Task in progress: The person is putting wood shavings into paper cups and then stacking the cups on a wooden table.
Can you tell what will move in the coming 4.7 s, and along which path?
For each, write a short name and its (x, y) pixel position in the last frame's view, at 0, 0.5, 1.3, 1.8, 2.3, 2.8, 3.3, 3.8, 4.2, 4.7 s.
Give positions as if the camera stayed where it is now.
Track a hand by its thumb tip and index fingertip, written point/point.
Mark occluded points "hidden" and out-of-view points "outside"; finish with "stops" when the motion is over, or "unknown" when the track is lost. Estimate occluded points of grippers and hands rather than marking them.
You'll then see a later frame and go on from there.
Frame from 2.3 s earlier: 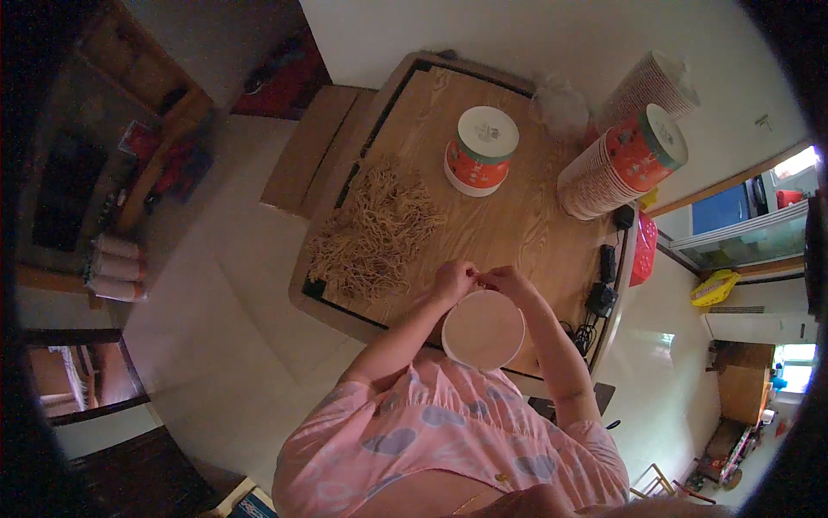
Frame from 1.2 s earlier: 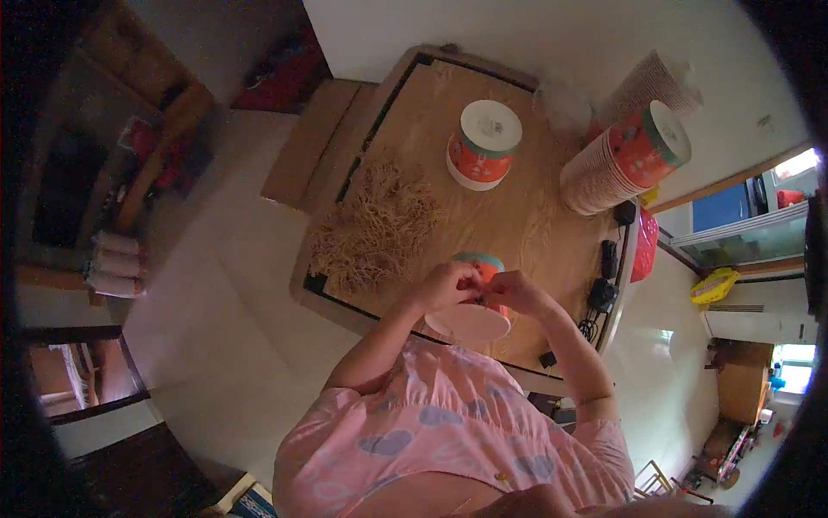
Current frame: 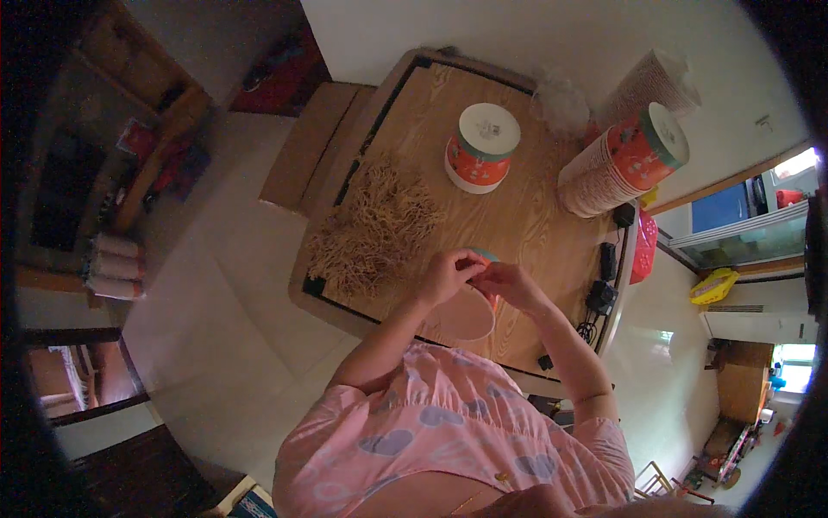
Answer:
orange paper bucket with green band: (466, 303) (469, 301) (479, 301) (475, 301) (479, 301) (485, 286) (492, 255) (531, 233) (579, 207) (702, 168)
left hand: (481, 268)/(480, 265) (480, 268)/(482, 263) (481, 270)/(481, 264) (485, 269)/(486, 265) (485, 268)/(487, 264) (491, 260)/(490, 260) (466, 225)/(467, 219) (473, 239)/(473, 239) (526, 252)/(526, 240) (656, 207)/(654, 202)
right hand: (481, 284)/(476, 278) (482, 279)/(481, 278) (487, 282)/(493, 282) (487, 281)/(490, 280) (487, 282)/(494, 282) (508, 252)/(501, 247) (534, 241)/(526, 243) (581, 225)/(578, 224) (638, 236)/(641, 234) (739, 204)/(742, 205)

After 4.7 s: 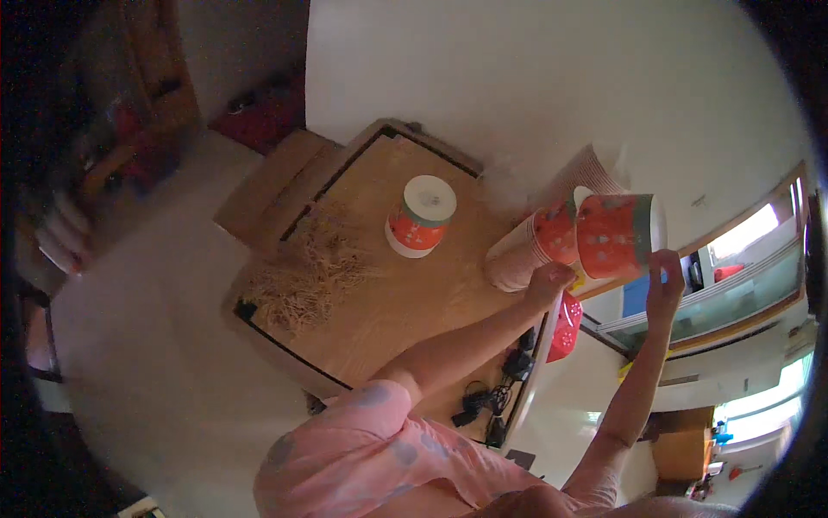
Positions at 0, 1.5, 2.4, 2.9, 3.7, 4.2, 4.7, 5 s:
orange paper bucket with green band: (617, 236) (580, 222) (575, 224) (572, 227) (568, 230) (565, 225) (574, 221) (572, 222)
left hand: (573, 274)/(572, 271) (567, 268)/(568, 271) (554, 273)/(555, 278) (551, 279)/(552, 280) (541, 280)/(542, 282) (542, 285)/(542, 286) (527, 255)/(523, 250) (532, 246)/(528, 240)
right hand: (651, 260)/(654, 260) (612, 223)/(615, 220) (605, 228)/(608, 224) (601, 231)/(604, 226) (595, 235)/(598, 229) (558, 284)/(556, 277) (609, 235)/(610, 226) (584, 230)/(587, 214)

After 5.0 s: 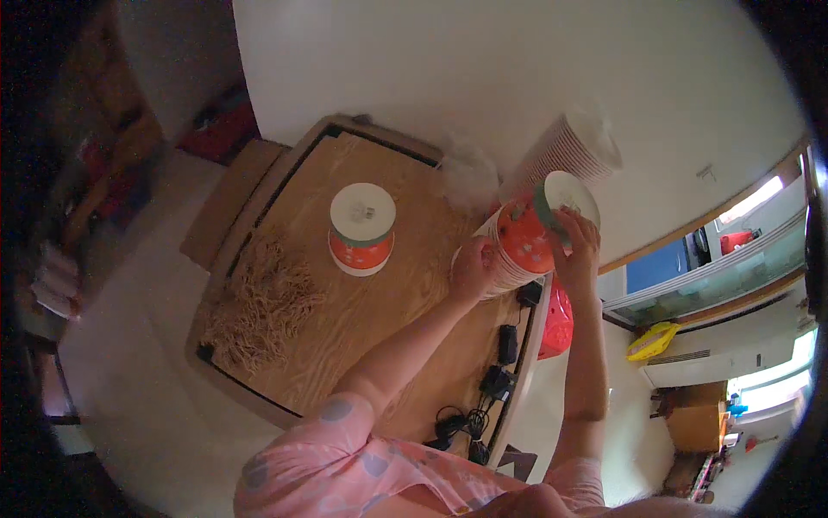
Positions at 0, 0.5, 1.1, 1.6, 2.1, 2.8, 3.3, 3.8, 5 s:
left hand: (496, 254)/(491, 247) (496, 249)/(495, 247) (498, 252)/(494, 245) (490, 245)/(487, 241) (488, 246)/(482, 242) (491, 246)/(489, 243) (425, 330)/(422, 329) (314, 376)/(311, 375) (337, 239)/(336, 240)

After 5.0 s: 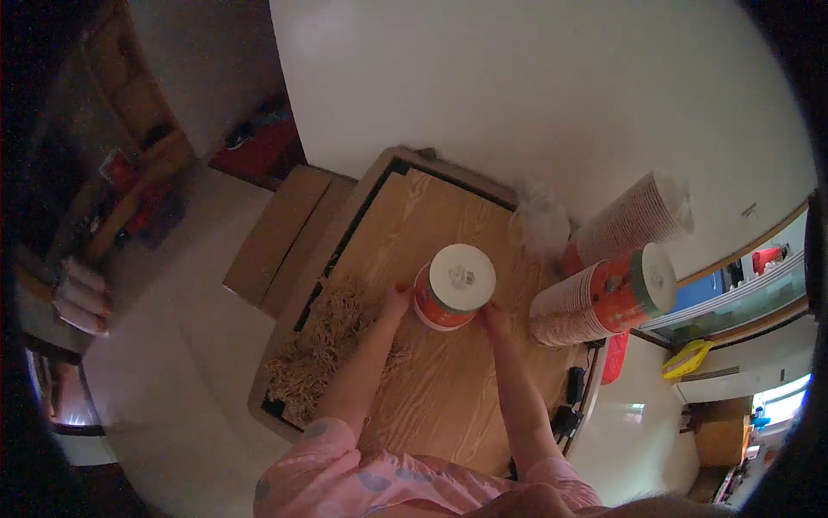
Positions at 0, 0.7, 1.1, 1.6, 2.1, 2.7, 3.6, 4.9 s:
orange paper bucket with green band: (455, 285) (467, 273) (455, 340) (449, 405) (446, 428) stops
piece of tan twine: hidden hidden hidden hidden hidden (362, 425) (217, 432) (395, 449)
left hand: (413, 288)/(411, 288) (416, 272)/(413, 274) (404, 312)/(404, 308) (345, 387)/(341, 385) (364, 381)/(358, 381) (357, 427)/(354, 424) (170, 422)/(171, 396) (386, 448)/(384, 445)
right hand: (483, 301)/(480, 302) (497, 288)/(492, 287) (519, 345)/(515, 341) (475, 436)/(477, 429) (467, 426)/(465, 408) (378, 432)/(375, 431) (354, 391)/(351, 386) (414, 455)/(409, 460)

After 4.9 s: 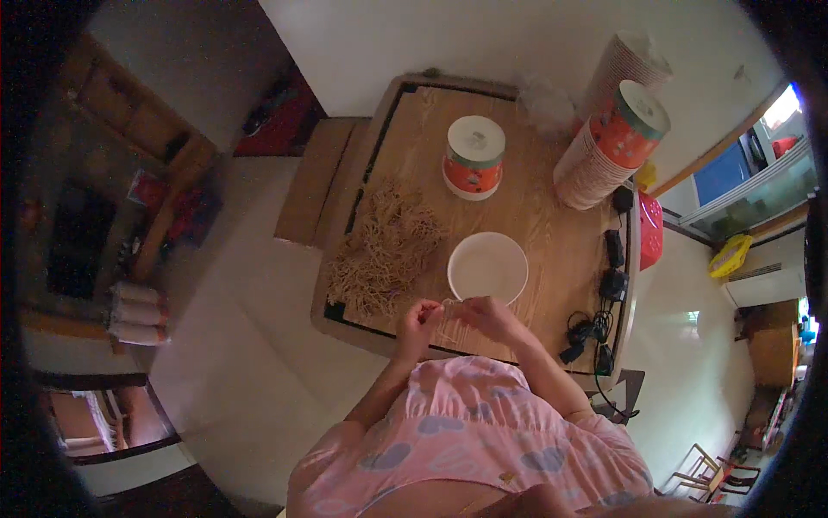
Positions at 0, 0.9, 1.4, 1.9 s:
orange paper bucket with green band: (488, 269) (488, 269) (489, 271) (499, 289)
piece of tan twine: (446, 307) (472, 307) (481, 274) (477, 275)
left hand: (439, 312)/(436, 311) (473, 348)/(466, 343) (469, 250)/(467, 242) (468, 269)/(467, 262)
right hand: (464, 302)/(460, 314) (478, 273)/(473, 280) (493, 265)/(487, 270) (490, 269)/(484, 277)

